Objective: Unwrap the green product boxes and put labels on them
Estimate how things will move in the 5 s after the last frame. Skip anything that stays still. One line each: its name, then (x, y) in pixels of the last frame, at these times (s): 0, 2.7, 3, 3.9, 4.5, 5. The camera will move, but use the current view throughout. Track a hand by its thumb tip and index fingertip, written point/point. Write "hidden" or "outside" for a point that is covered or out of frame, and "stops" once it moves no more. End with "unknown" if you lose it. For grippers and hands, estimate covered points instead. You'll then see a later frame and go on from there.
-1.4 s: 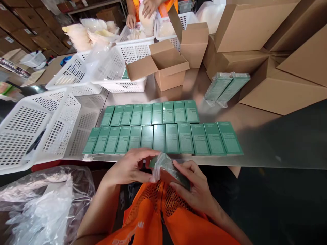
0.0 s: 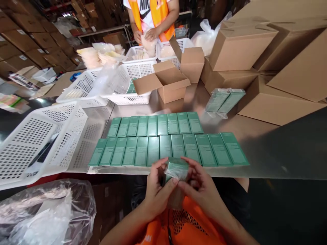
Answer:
green product box: (177, 177) (196, 123) stops
green product box: (231, 101) (231, 101) (252, 111) (189, 170) (194, 172) (198, 175)
clear plastic wrapper: (231, 101) (231, 101) (249, 108) (184, 170) (191, 171) (196, 174)
left hand: (174, 178)/(168, 160) (110, 140)/(101, 128) (143, 155)/(141, 146) (163, 166)/(161, 173) (171, 177)/(173, 155) (184, 171)/(172, 160)
right hand: (178, 182)/(179, 160) (234, 102)/(234, 85) (252, 114)/(259, 108) (205, 170)/(209, 165) (207, 176)/(211, 171) (213, 177)/(213, 175)

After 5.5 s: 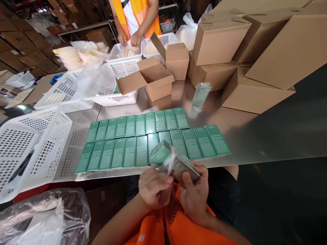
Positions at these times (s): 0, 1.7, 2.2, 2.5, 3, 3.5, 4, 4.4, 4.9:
green product box: (174, 162) (194, 117) stops
green product box: (201, 95) (202, 90) (169, 140) (168, 145) (171, 147) (162, 154) (155, 147) (154, 145) (155, 138)
clear plastic wrapper: (179, 166) hidden (157, 157) (149, 181) (141, 185) (146, 182) (157, 177) (158, 182) (160, 175)
clear plastic wrapper: (201, 97) (198, 91) (165, 139) (164, 146) (166, 148) (167, 154) (162, 144) (158, 142) (156, 135)
right hand: (188, 172)/(194, 172) (206, 89)/(208, 78) (180, 139)/(179, 133) (185, 142)/(184, 132) (185, 146)/(186, 135) (179, 153)/(178, 140) (201, 139)/(191, 136) (180, 141)/(182, 127) (159, 161)/(156, 156)

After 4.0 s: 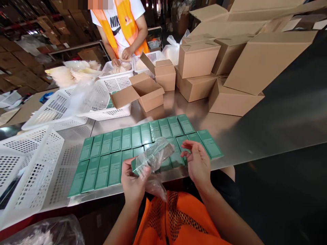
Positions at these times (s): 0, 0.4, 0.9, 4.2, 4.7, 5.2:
green product box: (151, 158) (150, 156) (150, 149) (189, 103) (195, 122) (195, 122)
clear plastic wrapper: (157, 154) (153, 152) (152, 146) hidden hidden hidden
left hand: (148, 163)/(138, 161) (142, 159)/(143, 157) (147, 161)/(152, 159) unknown
right hand: (193, 145)/(184, 143) (174, 150)/(174, 136) (156, 172)/(153, 166) (181, 113)/(189, 96) (202, 120)/(199, 115) unknown

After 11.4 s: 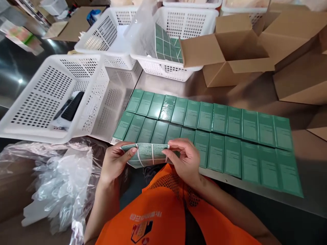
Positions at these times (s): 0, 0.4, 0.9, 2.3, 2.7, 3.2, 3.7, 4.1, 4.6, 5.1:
sheet of green labels: (146, 154) (148, 151) (147, 150) (146, 186) (147, 187) (148, 187) (149, 148) (146, 148) (140, 149) (139, 155)
green label sticker: hidden hidden (148, 146) (151, 176) (152, 176) (151, 177) (152, 146) (152, 144) (145, 145) (159, 145)
green label sticker: hidden hidden (133, 146) hidden hidden hidden (140, 141) (137, 145) (131, 147) (121, 144)
left hand: (136, 148)/(135, 146) (139, 146)/(138, 145) (138, 142)/(136, 141) (166, 152)/(160, 161) (166, 151)/(159, 161) (164, 152)/(156, 160) (140, 132)/(138, 128) (146, 148)/(142, 147) (135, 141)/(131, 146) (125, 137)/(122, 135)
right hand: (165, 149)/(168, 143) (166, 147)/(165, 135) (169, 157)/(164, 161) (174, 134)/(177, 136) (173, 134)/(175, 136) (176, 134)/(182, 123) (160, 149)/(164, 138) (157, 145)/(157, 137) (155, 144)/(151, 146) (164, 159)/(165, 162)

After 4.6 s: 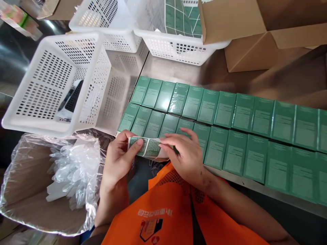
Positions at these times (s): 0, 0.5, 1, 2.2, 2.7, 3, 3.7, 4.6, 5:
sheet of green labels: (147, 148) (145, 153) (148, 168) (155, 173) (145, 154) (140, 147) (142, 143) (126, 153) (141, 164)
green label sticker: (153, 148) (173, 154) (168, 134) (166, 134) (165, 127) stops
green label sticker: (137, 145) (125, 140) (144, 160) hidden hidden (132, 147) (137, 147) (153, 131) (150, 131)
left hand: (141, 139)/(137, 144) (130, 133)/(127, 131) (156, 142)/(151, 152) (160, 141)/(153, 152) (127, 129)/(128, 147) (139, 148)/(139, 141) (142, 146)/(143, 141) (113, 140)/(113, 148) (143, 139)/(138, 149)
right hand: (164, 143)/(159, 145) (177, 167)/(178, 170) (173, 125)/(175, 126) (171, 125)/(176, 122) (145, 162)/(149, 148) (156, 140)/(151, 143) (152, 149)/(143, 148) (156, 120)/(162, 123) (153, 120)/(157, 122)

